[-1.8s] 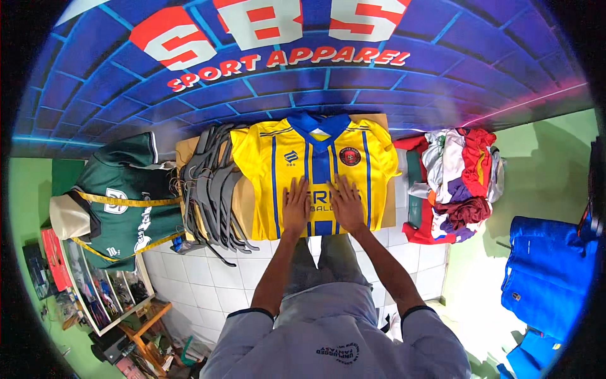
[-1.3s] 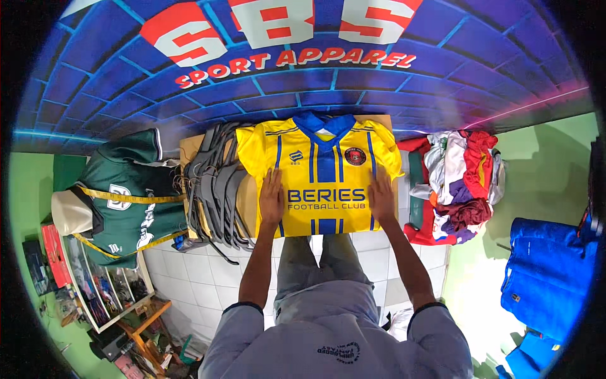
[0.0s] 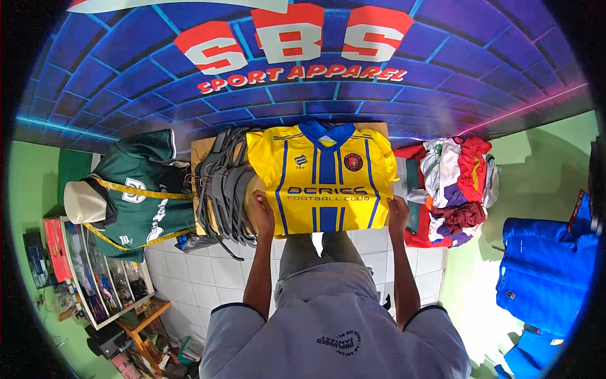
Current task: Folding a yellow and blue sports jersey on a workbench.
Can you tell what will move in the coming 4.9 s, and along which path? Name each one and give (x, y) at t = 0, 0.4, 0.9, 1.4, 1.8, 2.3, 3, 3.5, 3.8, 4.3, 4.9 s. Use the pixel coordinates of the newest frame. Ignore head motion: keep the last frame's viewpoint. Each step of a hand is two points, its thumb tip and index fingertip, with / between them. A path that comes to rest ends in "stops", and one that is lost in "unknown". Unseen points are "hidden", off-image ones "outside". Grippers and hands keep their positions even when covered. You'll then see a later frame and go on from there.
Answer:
left hand: (265, 195)/(264, 193) (263, 171)/(261, 169) (267, 154)/(265, 150) (316, 177)/(313, 162) (306, 167)/(304, 152) (293, 169)/(294, 153) (283, 174)/(285, 159) (282, 225)/(277, 212) (264, 228)/(263, 213) (316, 190)/(317, 174) (286, 176)/(287, 161)
right hand: (388, 201)/(390, 199) (388, 175)/(390, 173) (384, 159)/(386, 157) (325, 184)/(326, 166) (344, 172)/(344, 155) (362, 169)/(365, 152) (357, 173)/(360, 156) (351, 211)/(351, 194) (353, 210)/(353, 193) (325, 197)/(323, 179) (363, 186)/(364, 169)

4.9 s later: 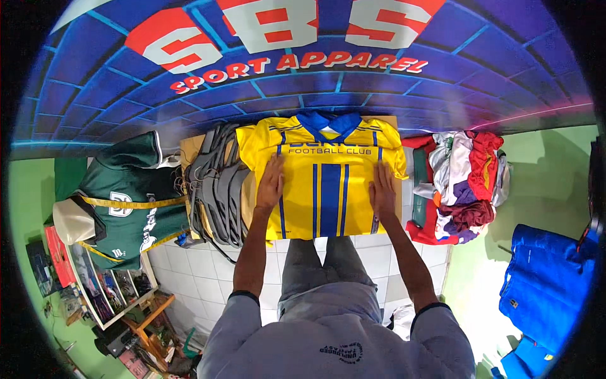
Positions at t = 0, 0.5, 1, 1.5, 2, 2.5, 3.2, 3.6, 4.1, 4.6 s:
black clothes hanger: hidden hidden hidden hidden hidden hidden hidden hidden (203, 205) (169, 217)
left hand: (284, 175)/(285, 158) (293, 215)/(291, 199) (275, 213)/(273, 196) (290, 207)/(286, 190) (266, 206)/(259, 202) (273, 243)/(273, 241) (266, 243)/(263, 238) (231, 215)/(223, 213) (201, 216)/(197, 213) (166, 237)/(164, 228)
right hand: (369, 185)/(370, 167) (353, 217)/(352, 199) (383, 208)/(385, 191) (357, 207)/(357, 189) (388, 222)/(395, 217) (384, 248)/(387, 246) (381, 239)/(379, 234) (378, 231)/(376, 228) (372, 231)/(369, 233) (357, 207)/(353, 202)

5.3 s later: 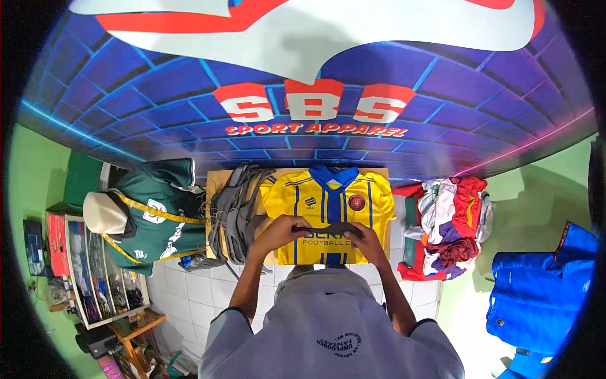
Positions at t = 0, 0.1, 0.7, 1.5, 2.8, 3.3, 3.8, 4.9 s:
yellow and blue sports jersey: (330, 214) (330, 214) (334, 218) (324, 237) (313, 239) (303, 234) (306, 241) (302, 242)
black clothes hanger: (308, 230) (312, 227) (363, 214) (365, 219) (339, 237) (340, 232) (337, 234) (335, 234)
left hand: (306, 236)/(308, 230) (315, 223)/(318, 217) (318, 190)/(320, 185) (302, 221)/(311, 215) (295, 233)/(296, 224) (285, 235)/(290, 242) (303, 253)/(312, 237) (322, 250)/(326, 233)
right hand: (347, 237)/(346, 228) (358, 240)/(357, 235) (401, 242)/(402, 235) (419, 231)/(419, 221) (386, 236)/(384, 228) (392, 234)/(390, 224) (378, 236)/(377, 224) (340, 244)/(340, 229)

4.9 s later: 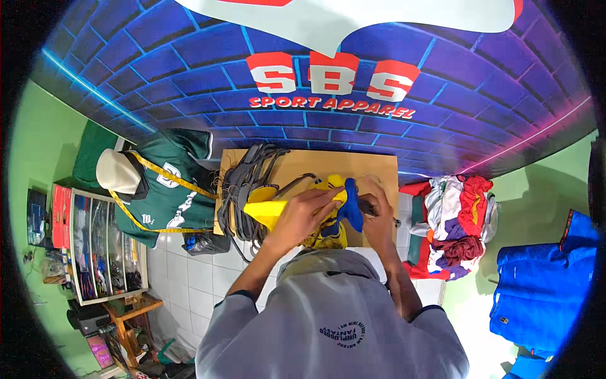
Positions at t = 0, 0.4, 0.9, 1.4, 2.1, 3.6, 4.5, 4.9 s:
yellow and blue sports jersey: (314, 214) (314, 211) (309, 214) (298, 211) (304, 212) stops
black clothes hanger: (348, 202) (357, 200) (343, 206) (320, 190) (298, 194) (299, 198) (299, 202) (299, 206)
left hand: (336, 210)/(341, 195) (300, 196)/(305, 175) (326, 210)/(326, 194) (298, 206)/(293, 189) (259, 218)/(257, 205) (241, 221)/(239, 209) (236, 219)/(234, 206) (245, 223)/(247, 210)
right hand: (352, 212)/(353, 197) (360, 210)/(362, 194) (346, 215)/(345, 196) (387, 199)/(399, 189) (372, 180)/(361, 169) (373, 180)/(366, 180) (374, 196)/(365, 190) (374, 191)/(367, 181)

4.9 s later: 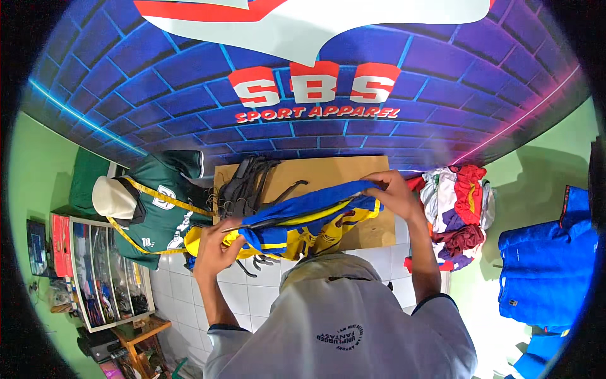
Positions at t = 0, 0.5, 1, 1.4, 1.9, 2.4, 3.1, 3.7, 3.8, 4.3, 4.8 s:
yellow and blue sports jersey: (298, 226) (301, 218) (303, 218) (318, 207) (326, 201) (333, 173) (334, 166) (329, 189) (331, 187) (366, 234) (364, 310)
black clothes hanger: (294, 217) (295, 202) (301, 194) (343, 157) (375, 131) (454, 91) (461, 111) (443, 131) (451, 119) (514, 239) hidden
left hand: (243, 239)/(243, 226) (251, 226)/(246, 212) (263, 210)/(259, 193) (252, 185)/(246, 161) (247, 174)/(241, 142) (178, 157)/(173, 154) (201, 163)/(202, 150) (225, 170)/(218, 147) (209, 164)/(196, 142) (220, 252)/(200, 216) outside
right hand: (366, 193)/(358, 185) (375, 187)/(366, 169) (364, 198)/(360, 180) (397, 176)/(395, 154) (433, 155)/(432, 130) (480, 143)/(477, 118) (481, 151)/(481, 130) (477, 158)/(477, 137) (480, 167)/(478, 148) (520, 216)/(519, 188) (492, 248)/(492, 232)

